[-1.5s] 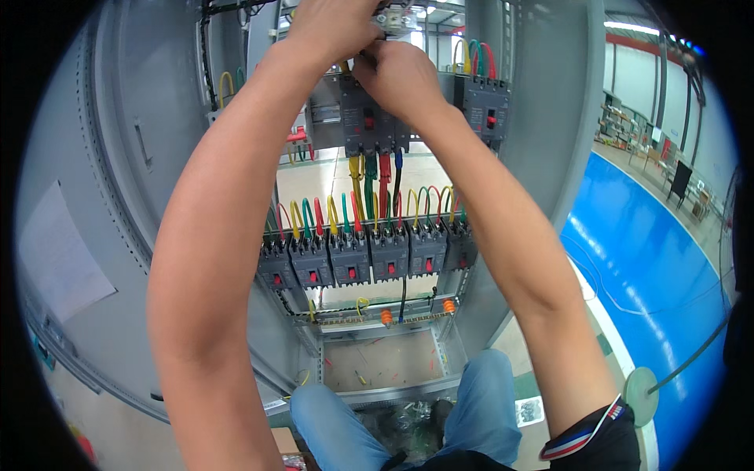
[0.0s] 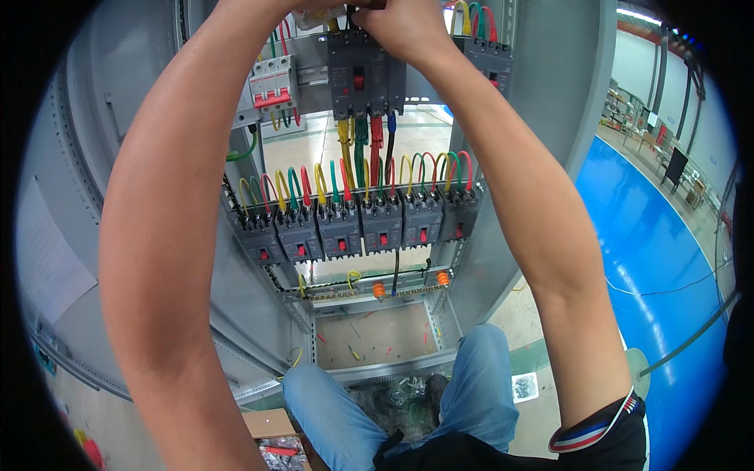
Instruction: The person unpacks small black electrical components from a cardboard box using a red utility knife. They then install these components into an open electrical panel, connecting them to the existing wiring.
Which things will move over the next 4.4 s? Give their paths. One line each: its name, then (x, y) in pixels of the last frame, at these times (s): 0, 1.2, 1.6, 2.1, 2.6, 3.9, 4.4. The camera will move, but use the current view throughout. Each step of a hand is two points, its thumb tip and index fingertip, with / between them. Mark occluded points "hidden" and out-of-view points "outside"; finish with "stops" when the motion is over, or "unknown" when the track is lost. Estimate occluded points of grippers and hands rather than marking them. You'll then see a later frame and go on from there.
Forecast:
black current transformer with clear cover and yellow label: hidden outside outside outside outside outside (364, 1)
left hand: outside (370, 32)/(352, 32) (369, 25)/(348, 29) (367, 28)/(351, 32) (372, 24)/(351, 36) (363, 28)/(342, 31) (356, 36)/(342, 36)
right hand: (357, 9)/(365, 9) (358, 23)/(376, 30) (389, 10)/outside (372, 7)/outside (361, 16)/(383, 13) (349, 25)/(374, 16) (347, 29)/(374, 11)

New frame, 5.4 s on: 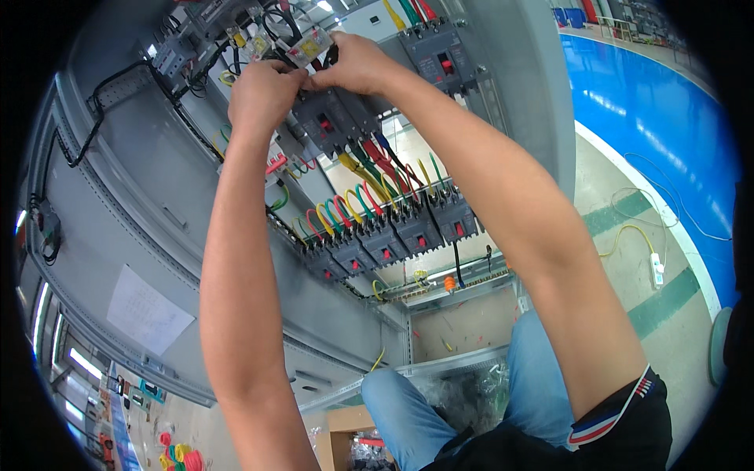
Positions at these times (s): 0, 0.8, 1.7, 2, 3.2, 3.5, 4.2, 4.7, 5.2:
black current transformer with clear cover and yellow label: (310, 47) hidden (312, 47) (319, 44) (309, 26) (310, 35) (299, 41) (298, 45) (313, 42)
left hand: (300, 70)/(288, 74) (295, 71)/(282, 75) (310, 88)/(306, 77) (305, 100)/(309, 78) (322, 100)/(305, 77) (313, 80)/(305, 78) (304, 86)/(301, 92) (303, 86)/(301, 94) (289, 82)/(288, 73)
right hand: (305, 87)/(325, 51) (302, 78)/(314, 57) (310, 74)/(338, 64) (315, 82)/(353, 66) (299, 47)/(316, 12) (302, 57)/(318, 33) (290, 75)/(295, 34) (293, 81)/(307, 22) (299, 75)/(317, 16)

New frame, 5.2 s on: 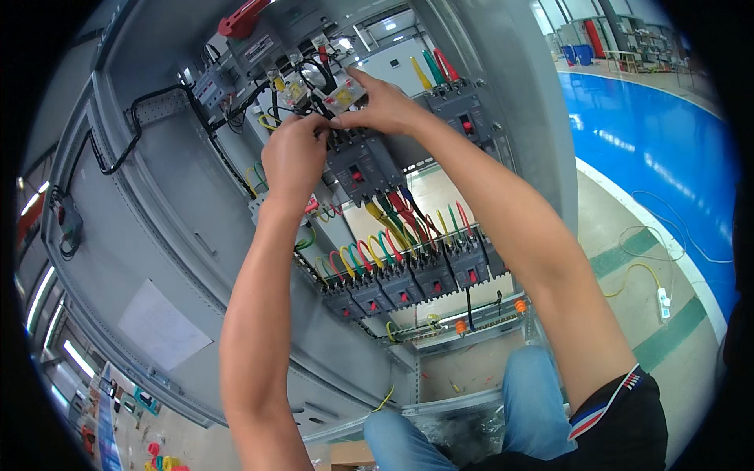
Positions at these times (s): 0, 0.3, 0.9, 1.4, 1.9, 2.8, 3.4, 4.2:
left hand: (324, 133)/(322, 123) (332, 110)/(314, 98) (323, 101)/(298, 96) (316, 99)/(293, 93) (316, 93)/(292, 87) (329, 98)/(296, 93) (329, 111)/(306, 94) (334, 103)/(307, 92)
right hand: (333, 127)/(349, 70) (335, 127)/(360, 65) (266, 99)/(267, 35) (270, 135)/(263, 65) (275, 108)/(271, 46) (352, 123)/(366, 117) (352, 118)/(370, 114) (349, 109)/(355, 112)

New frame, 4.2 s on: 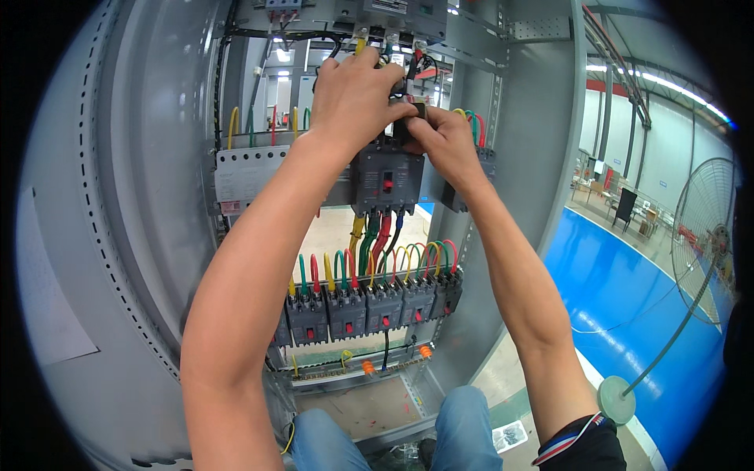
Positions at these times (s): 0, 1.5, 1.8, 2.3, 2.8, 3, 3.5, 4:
left hand: (409, 105)/(392, 77) (400, 101)/(390, 74) (406, 100)/(390, 81) (408, 102)/(391, 78) (397, 113)/(392, 96) (407, 112)/(403, 98) (401, 123)/(393, 110) (392, 121)/(384, 109)
right hand: (412, 118)/(405, 124) (396, 126)/(404, 126) (400, 132)/(409, 138) (407, 131)/(417, 128) (390, 139)/(396, 136) (398, 134)/(403, 132) (397, 138)/(396, 138) (391, 139)/(393, 135)

